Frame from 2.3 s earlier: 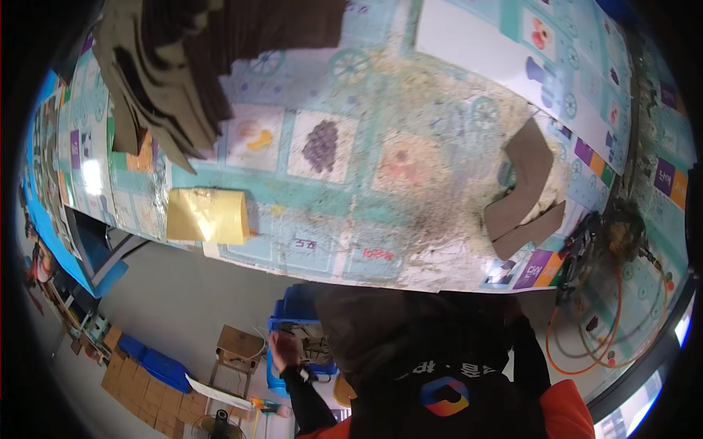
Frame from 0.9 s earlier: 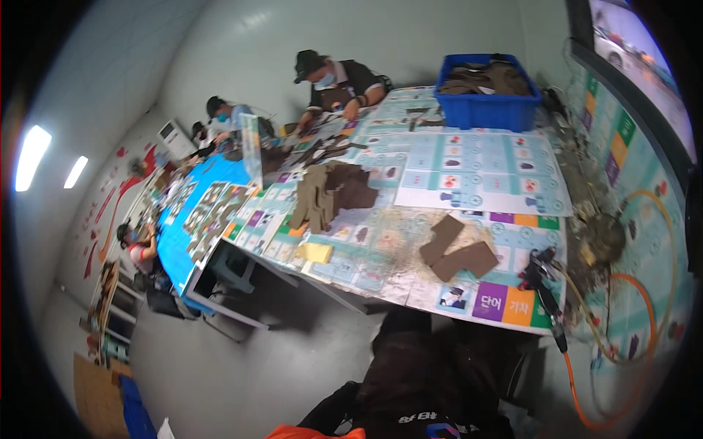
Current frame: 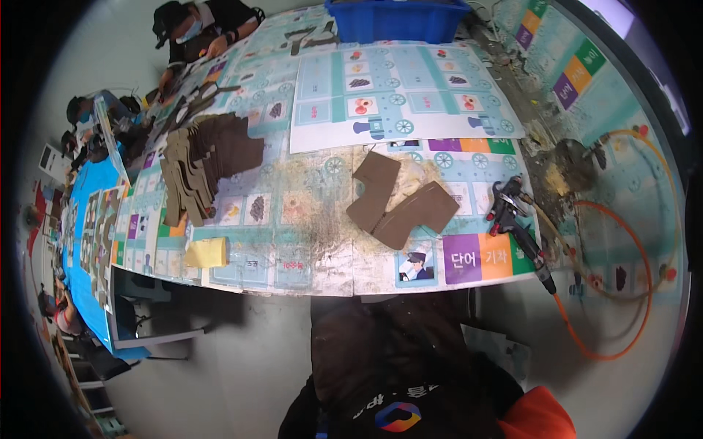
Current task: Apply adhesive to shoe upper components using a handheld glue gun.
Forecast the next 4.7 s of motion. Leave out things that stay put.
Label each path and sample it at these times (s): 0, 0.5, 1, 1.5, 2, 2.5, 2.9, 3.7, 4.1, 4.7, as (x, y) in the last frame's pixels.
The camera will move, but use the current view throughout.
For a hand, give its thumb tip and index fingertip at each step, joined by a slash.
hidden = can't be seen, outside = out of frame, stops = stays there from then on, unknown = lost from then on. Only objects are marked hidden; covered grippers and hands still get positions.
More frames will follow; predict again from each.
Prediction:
left hand: (325, 367)/(326, 365) (297, 316)/(297, 318) (335, 310)/(319, 313) (303, 318)/(300, 315) (302, 360)/(300, 362) (295, 375)/(299, 374) (321, 386)/(323, 383) (320, 320)/(322, 317) (315, 321)/(316, 318) (325, 318)/(326, 314)
right hand: (457, 357)/(452, 354) (451, 281)/(451, 271) (433, 285)/(441, 283) (478, 330)/(485, 329) (491, 373)/(494, 367) (488, 391)/(494, 378) (469, 411)/(461, 413) (456, 406)/(452, 403) (425, 378)/(425, 377) (461, 392)/(464, 393)

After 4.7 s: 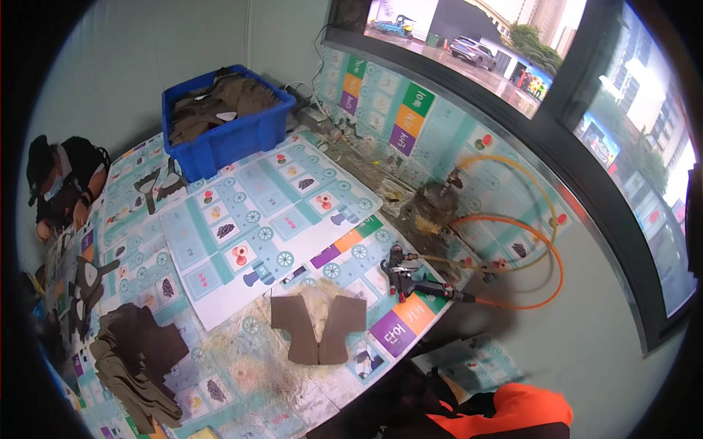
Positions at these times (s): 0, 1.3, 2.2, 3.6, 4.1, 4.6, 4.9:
black glue spray gun: (408, 280) (408, 280) (408, 280) (383, 266) (381, 268) stops
left hand: (311, 423)/(309, 420) outside unknown
right hand: (465, 396)/(468, 395) (522, 329)/(523, 320) (646, 94)/(630, 66) (385, 282)/(383, 262) (384, 278)/(384, 264) (384, 276)/(384, 263) (380, 280)/(380, 269)

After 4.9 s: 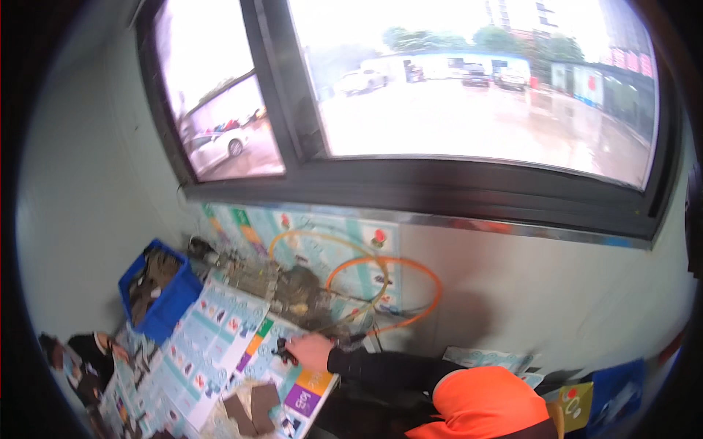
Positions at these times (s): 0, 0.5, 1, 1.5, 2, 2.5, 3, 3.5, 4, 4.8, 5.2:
black glue spray gun: (287, 351) (244, 361) (232, 367) (231, 370) (231, 371) (233, 376) (235, 384) (240, 390) (248, 398) (270, 409) (275, 405)
left hand: outside (255, 438)/(243, 427) outside outside stops
right hand: (297, 356)/(294, 347) (264, 359)/(258, 361) (250, 369)/(252, 368) (247, 369)/(254, 372) (246, 369)/(254, 371) (251, 372)/(258, 372) (255, 379)/(263, 379) (263, 387)/(266, 387) (271, 396)/(272, 397) (285, 413)/(279, 402) (289, 409)/(281, 393)

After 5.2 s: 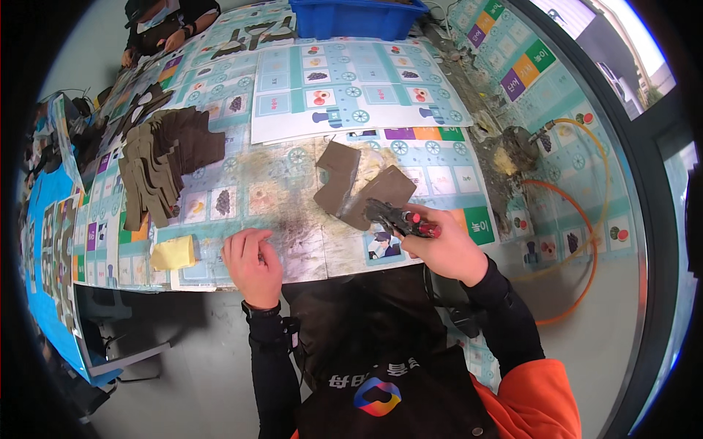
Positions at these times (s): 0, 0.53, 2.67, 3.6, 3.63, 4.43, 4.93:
black glue spray gun: (398, 219) (423, 196) (442, 186) (474, 195) (473, 195) (481, 198) (481, 198)
brown V-shaped shoe upper piece: (356, 194) (356, 194) hidden hidden hidden (389, 116) (317, 6)
left hand: (261, 242)/(267, 234) (259, 243)/(265, 235) (282, 179)/(276, 169) (288, 180)/(277, 179) (284, 181)/(271, 181) (318, 124)/(312, 126) (282, 14)/(284, 22)
right hand: (403, 237)/(401, 209) (427, 222)/(421, 212) (432, 200)/(440, 188) (429, 202)/(440, 194) (425, 203)/(435, 194) (453, 221)/(458, 215) (454, 229)/(456, 222)

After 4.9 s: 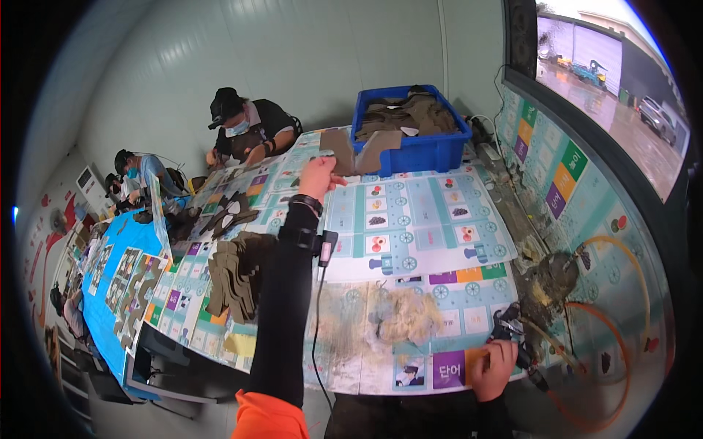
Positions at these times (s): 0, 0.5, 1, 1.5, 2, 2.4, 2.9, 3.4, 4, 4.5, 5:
black glue spray gun: (512, 334) (512, 334) (512, 334) (512, 334) (512, 334) (512, 334) (512, 334) (504, 322) (470, 324) (410, 285) (398, 284)
brown V-shaped shoe upper piece: (358, 156) (355, 200) (344, 205) stops
brown V-shaped shoe upper piece: hidden hidden hidden hidden hidden (221, 278) (207, 286) (381, 332) (390, 338) (384, 339) (384, 339)
left hand: (334, 160)/(337, 166) (334, 202)/(338, 215) (328, 235)/(310, 233) (320, 253)/(308, 249) (220, 308)/(211, 300) (232, 300)/(221, 268) (201, 299)/(192, 288) (371, 321)/(363, 313) (376, 328)/(368, 322) (310, 349)/(310, 344) (311, 353)/(311, 348)
right hand: (485, 358)/(486, 352) (483, 364)/(483, 357) (481, 362)/(481, 357) (477, 355)/(478, 352) (486, 347)/(484, 346) (488, 343)/(487, 343) (487, 346)/(490, 334) (510, 346)/(516, 316) (481, 332)/(471, 317) (429, 294)/(431, 295) (422, 291)/(429, 294)

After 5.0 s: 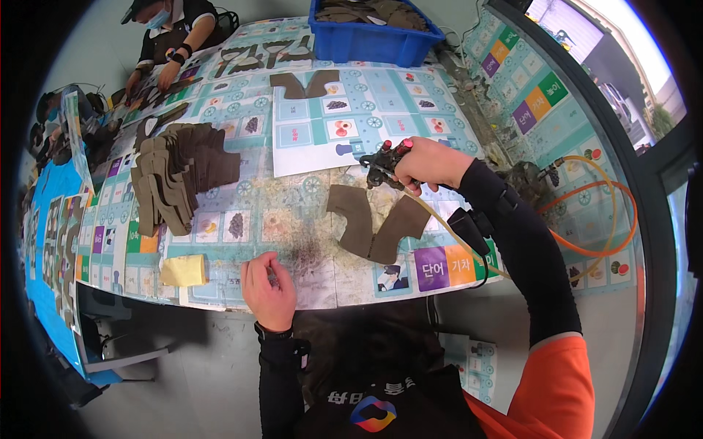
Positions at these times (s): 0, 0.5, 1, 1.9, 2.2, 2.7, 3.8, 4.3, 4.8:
black glue spray gun: (387, 166) (393, 173) (397, 180) (404, 213) (403, 236) (419, 240) (444, 207) (465, 199) (477, 224)
left hand: (272, 263)/(273, 256) (271, 261)/(272, 254) (270, 260)/(271, 254) (272, 260)/(272, 253) (271, 260)/(271, 253) (272, 260)/(272, 253) (269, 262)/(269, 253) (265, 258)/(263, 250) (349, 220)/(340, 219)
right hand: (406, 178)/(413, 183) (411, 186)/(420, 191) (414, 192)/(425, 200) (427, 231)/(423, 227) (421, 247)/(412, 241) (427, 252)/(419, 235) (452, 225)/(447, 222) (464, 220)/(465, 207) (469, 245)/(482, 220)

